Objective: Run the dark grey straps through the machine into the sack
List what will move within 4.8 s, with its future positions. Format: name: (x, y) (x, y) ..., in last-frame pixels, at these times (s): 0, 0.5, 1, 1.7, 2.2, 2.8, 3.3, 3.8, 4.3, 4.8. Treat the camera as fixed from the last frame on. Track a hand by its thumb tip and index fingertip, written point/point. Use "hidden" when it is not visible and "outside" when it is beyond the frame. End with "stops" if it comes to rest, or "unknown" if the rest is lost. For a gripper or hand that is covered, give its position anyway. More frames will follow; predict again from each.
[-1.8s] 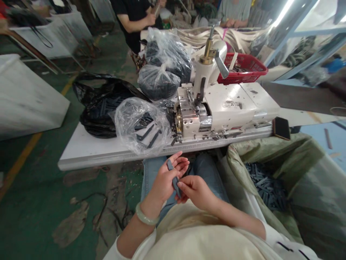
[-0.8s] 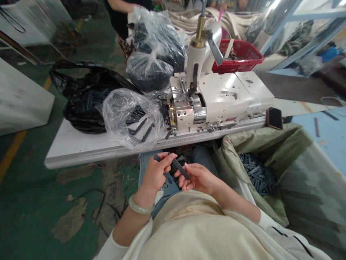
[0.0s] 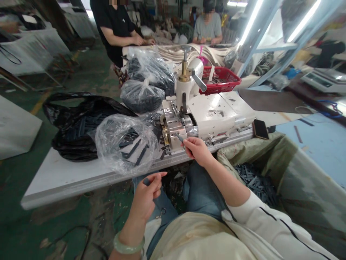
dark grey strap: (183, 141) (186, 130) hidden hidden hidden hidden hidden hidden hidden hidden
dark grey strap: (146, 182) (144, 183) (156, 193) (170, 190) (183, 183) (182, 178) (181, 178) (182, 177) (181, 175) (175, 166)
left hand: (162, 175)/(165, 174) (160, 176)/(162, 175) (144, 169)/(164, 167) (166, 180)/(171, 182) (174, 188)/(175, 184) (169, 184)/(171, 179) (173, 192)/(172, 181) (173, 187)/(173, 186) (171, 188)/(168, 184) (178, 183)/(176, 186)
right hand: (183, 142)/(182, 148) (187, 128)/(188, 134) unknown

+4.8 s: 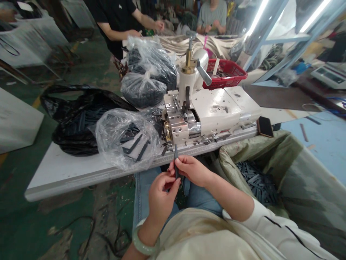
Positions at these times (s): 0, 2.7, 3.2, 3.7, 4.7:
bunch of dark grey straps: hidden hidden (129, 129) (126, 159) (162, 187)

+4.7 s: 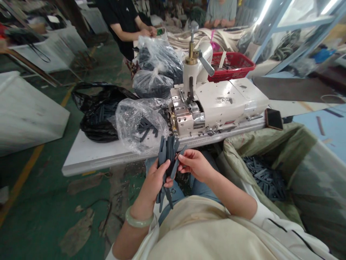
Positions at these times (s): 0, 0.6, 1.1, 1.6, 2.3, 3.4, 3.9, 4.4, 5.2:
bunch of dark grey straps: (167, 165) (158, 159) (154, 156) (153, 156) (157, 155) (156, 157) (152, 157) (156, 154) (150, 155)
dark grey strap: (177, 165) (183, 150) (195, 149) (191, 114) hidden hidden hidden hidden hidden
dark grey strap: hidden hidden hidden hidden hidden (189, 139) (183, 151) (175, 158) (191, 115)
left hand: (172, 160)/(173, 160) (163, 157)/(164, 154) (160, 156)/(161, 156) (159, 153)/(160, 154) (162, 152)/(164, 151) (162, 154)/(166, 149) (157, 155)/(162, 152) (162, 152)/(165, 147) (157, 152)/(160, 147)
right hand: (178, 156)/(179, 161) (185, 148)/(184, 149) (197, 147)/(196, 150) (192, 112)/(195, 120) unknown

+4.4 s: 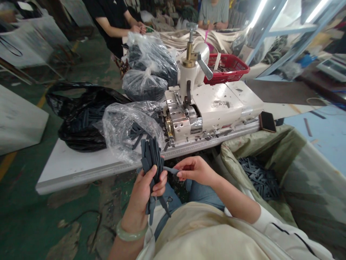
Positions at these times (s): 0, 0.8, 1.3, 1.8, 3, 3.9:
bunch of dark grey straps: (152, 168) (145, 169) (145, 168) (159, 167) (147, 163) (133, 161)
dark grey strap: (173, 171) (189, 122) (193, 120) hidden hidden hidden
dark grey strap: hidden hidden hidden hidden (161, 169) (176, 158)
left hand: (158, 166)/(162, 159) (153, 165)/(156, 159) (153, 164)/(156, 159) (165, 164)/(168, 158) (151, 159)/(150, 161) (143, 160)/(142, 158)
right hand: (178, 176)/(175, 171) (190, 122)/(193, 129) (193, 117)/(195, 123) unknown

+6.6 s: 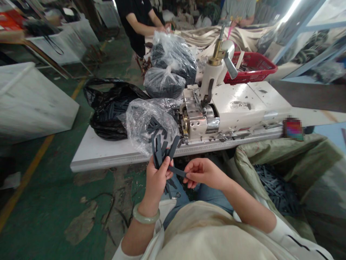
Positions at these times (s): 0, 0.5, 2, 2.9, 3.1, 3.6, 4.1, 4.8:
bunch of dark grey straps: (163, 159) (154, 155) (175, 154) (180, 155) (176, 149) (170, 143) (165, 146) (155, 146)
dark grey strap: (178, 172) (184, 165) hidden hidden hidden hidden hidden hidden
dark grey strap: hidden hidden hidden (190, 153) (197, 154) (208, 132) (204, 135) (211, 122)
left hand: (171, 157)/(168, 154) (163, 156)/(159, 152) (187, 156)/(182, 148) (191, 159)/(185, 160) (187, 148)/(179, 148) (181, 142)/(176, 139) (175, 146)/(171, 141) (167, 146)/(163, 143)
right hand: (184, 175)/(183, 175) (188, 166)/(185, 173) (270, 169)/(280, 167) (199, 154)/(191, 150) (203, 145)/(199, 143) (210, 131)/(211, 133) (205, 137)/(206, 136) (210, 119)/(210, 129)

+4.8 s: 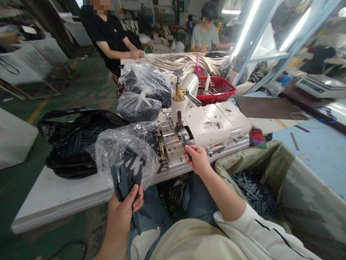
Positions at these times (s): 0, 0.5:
right hand: (185, 146)/(186, 155) (191, 171)/(182, 163)

